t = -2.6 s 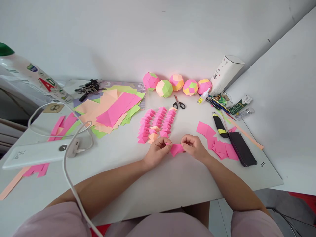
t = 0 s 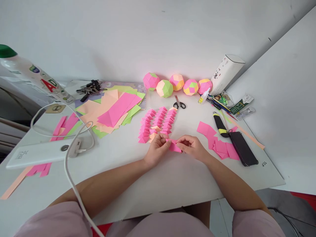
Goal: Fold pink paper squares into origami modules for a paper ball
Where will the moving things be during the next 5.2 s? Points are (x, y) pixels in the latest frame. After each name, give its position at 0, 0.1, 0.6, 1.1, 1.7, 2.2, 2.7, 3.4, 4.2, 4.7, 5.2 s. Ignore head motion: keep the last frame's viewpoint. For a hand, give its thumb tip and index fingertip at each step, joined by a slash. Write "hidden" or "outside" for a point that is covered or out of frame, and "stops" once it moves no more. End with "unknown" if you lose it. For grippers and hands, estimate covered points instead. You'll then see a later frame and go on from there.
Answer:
left hand: (172, 140)/(167, 140) (172, 141)/(168, 140) (176, 146)/(176, 139) (176, 146)/(177, 137) (177, 148)/(179, 141) (177, 146)/(181, 147) (177, 148)/(180, 149) (177, 149)/(180, 152) (178, 148)/(179, 151) (177, 146)/(179, 148) (176, 145)/(177, 150)

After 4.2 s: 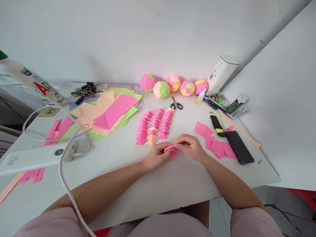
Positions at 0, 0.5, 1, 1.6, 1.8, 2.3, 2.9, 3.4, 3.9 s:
left hand: (175, 149)/(176, 152) (174, 146)/(176, 149) (173, 146)/(175, 150) (169, 144)/(166, 148) (170, 144)/(168, 145) (173, 148)/(169, 151) (171, 144)/(168, 148) (169, 141)/(172, 144) (172, 144)/(174, 140)

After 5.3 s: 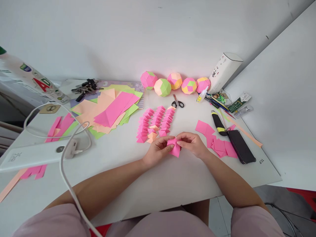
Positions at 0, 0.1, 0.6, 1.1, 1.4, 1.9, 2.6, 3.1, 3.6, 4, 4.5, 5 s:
left hand: (175, 146)/(175, 139) (175, 145)/(175, 139) (175, 146)/(176, 139) (174, 146)/(174, 140) (174, 146)/(174, 140) (174, 146)/(174, 140) (174, 145)/(173, 140) (175, 145)/(176, 142) (175, 144)/(175, 145) (174, 144)/(173, 145) stops

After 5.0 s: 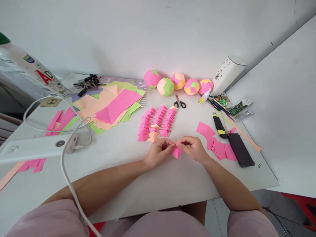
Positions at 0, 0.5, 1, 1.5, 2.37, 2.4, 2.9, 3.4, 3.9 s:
small pink origami paper square: (176, 151) (177, 151) (176, 152) (176, 152) (175, 142) stops
left hand: (176, 145)/(173, 147) (176, 146)/(173, 147) (177, 146)/(172, 149) (175, 145)/(164, 153) (173, 142)/(168, 148) (173, 142)/(168, 149) (176, 146)/(171, 142) (176, 145)/(175, 140) (176, 146)/(175, 141)
right hand: (177, 144)/(178, 147) (178, 143)/(179, 147) (177, 145)/(177, 149) (178, 145)/(182, 150) (179, 142)/(178, 142) (178, 142)/(177, 142) (179, 142)/(176, 136) (178, 143)/(177, 142) (178, 143)/(175, 142)

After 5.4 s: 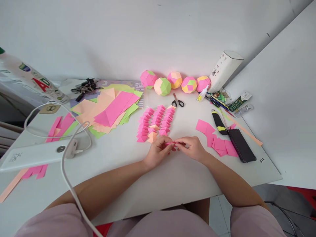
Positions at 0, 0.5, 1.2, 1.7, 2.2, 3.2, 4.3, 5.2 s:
left hand: (175, 144)/(174, 145) (175, 145)/(175, 147) (175, 145)/(176, 146) (175, 146)/(175, 147) (172, 141)/(166, 141) (171, 139)/(168, 146) (172, 141)/(170, 137) (171, 142)/(168, 144)
right hand: (176, 144)/(173, 146) (176, 144)/(175, 145) (176, 144)/(175, 145) (176, 146)/(176, 148) (180, 141)/(180, 145) (178, 145)/(177, 143) stops

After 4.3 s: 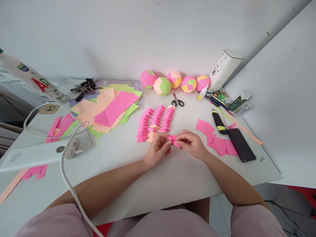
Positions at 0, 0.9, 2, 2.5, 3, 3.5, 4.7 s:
left hand: (172, 141)/(170, 137) (171, 142)/(168, 144) (172, 139)/(170, 145) (174, 142)/(175, 146) (175, 148)/(178, 147) (176, 146)/(176, 149) (176, 145)/(169, 149)
right hand: (177, 142)/(176, 142) (177, 141)/(176, 142) (176, 146)/(171, 148) (176, 145)/(175, 149) (175, 145)/(177, 144) (175, 144)/(177, 145) (177, 147)/(181, 150)

